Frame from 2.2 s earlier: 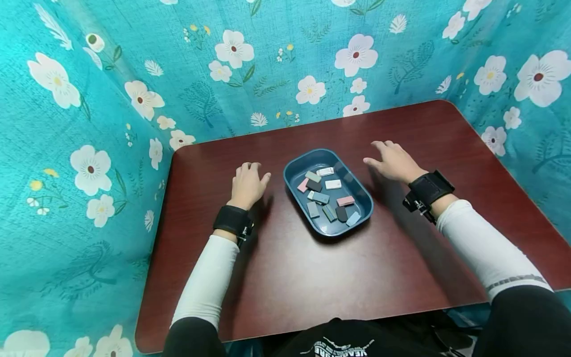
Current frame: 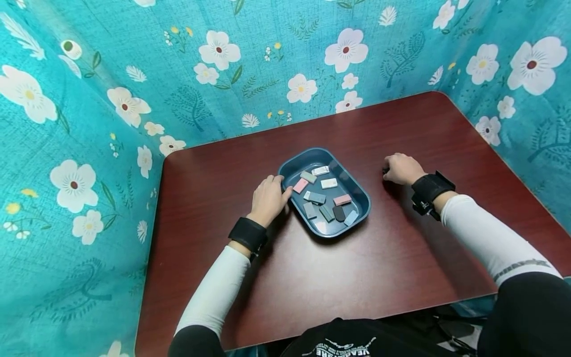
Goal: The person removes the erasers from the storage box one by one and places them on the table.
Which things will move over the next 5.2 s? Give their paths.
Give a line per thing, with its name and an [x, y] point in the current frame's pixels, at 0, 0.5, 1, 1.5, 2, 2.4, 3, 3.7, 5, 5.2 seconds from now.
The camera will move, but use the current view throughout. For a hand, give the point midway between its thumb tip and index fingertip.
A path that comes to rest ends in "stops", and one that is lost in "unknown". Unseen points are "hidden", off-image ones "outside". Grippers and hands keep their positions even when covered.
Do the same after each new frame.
gray-green eraser: [308, 177] [308, 177] [331, 168] [356, 158] [383, 148] [391, 156] [404, 169] stops
pink eraser: [301, 185] [301, 185] [301, 185] [301, 185] [301, 185] [301, 185] [301, 185] [306, 165] [381, 160] [381, 160]
right hand: [378, 173] [335, 147] [288, 175] [292, 174] [371, 148] [388, 164] [300, 169] [299, 166] [304, 157] [296, 171]

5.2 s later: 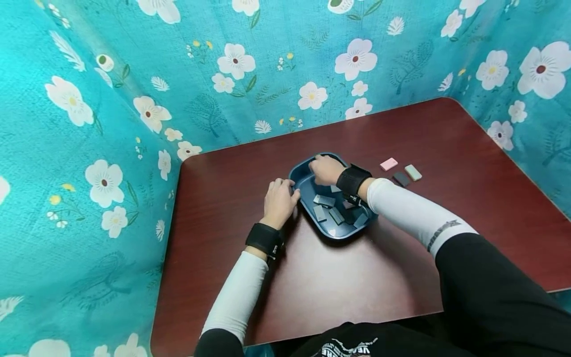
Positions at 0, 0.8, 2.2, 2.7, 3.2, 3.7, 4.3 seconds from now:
white printed eraser: [326, 170] [322, 157] [369, 174] stops
blue eraser: [327, 200] [327, 200] hidden hidden [424, 161] [432, 172] [432, 172]
right hand: [306, 174] [318, 159] [309, 195] [317, 186] [413, 159] unknown

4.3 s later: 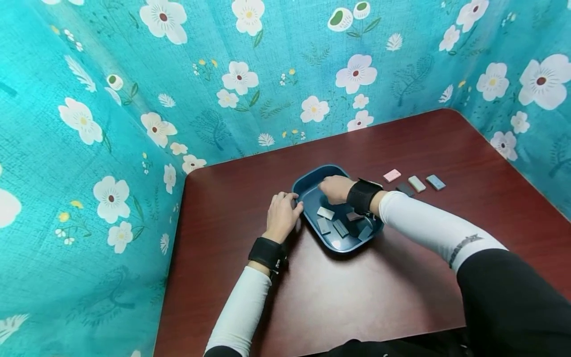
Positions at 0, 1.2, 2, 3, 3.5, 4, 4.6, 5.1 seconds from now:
pale green eraser: [326, 212] [326, 212] [326, 212] [352, 172] [411, 202] [412, 211] stops
right hand: [318, 193] [420, 191] [320, 188] [345, 176] [400, 199] [381, 186] [310, 224] [317, 219]

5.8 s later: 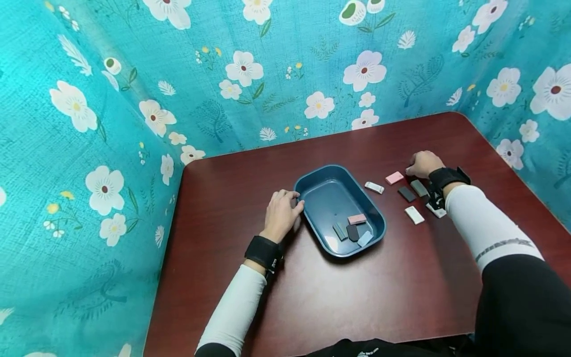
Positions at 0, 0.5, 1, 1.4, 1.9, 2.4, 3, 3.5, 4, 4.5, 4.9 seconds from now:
teal-gray eraser: [340, 231] [340, 231] [340, 231] [332, 223] [322, 213] [312, 203] [282, 210] [280, 216] stops
pink eraser: [357, 219] [357, 219] [357, 219] [357, 219] [357, 219] [357, 219] [357, 219] [329, 209] [302, 198] [275, 188] [272, 199]
left hand: [295, 198] [295, 198] [294, 197] [334, 220] [342, 232] [310, 205] [282, 205] [356, 220] [358, 216] [276, 189] [268, 196]
right hand: [403, 168] [400, 154] [359, 197] [360, 201] [364, 202] stops

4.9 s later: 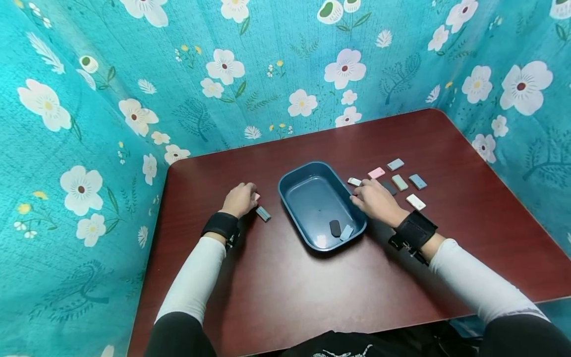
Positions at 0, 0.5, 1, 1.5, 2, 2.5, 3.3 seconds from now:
black rounded eraser: [335, 228] [335, 228] [331, 219] [327, 209] [273, 197] stops
left hand: [252, 193] [319, 200] [337, 231] [321, 211] [270, 194] [292, 184] [342, 230]

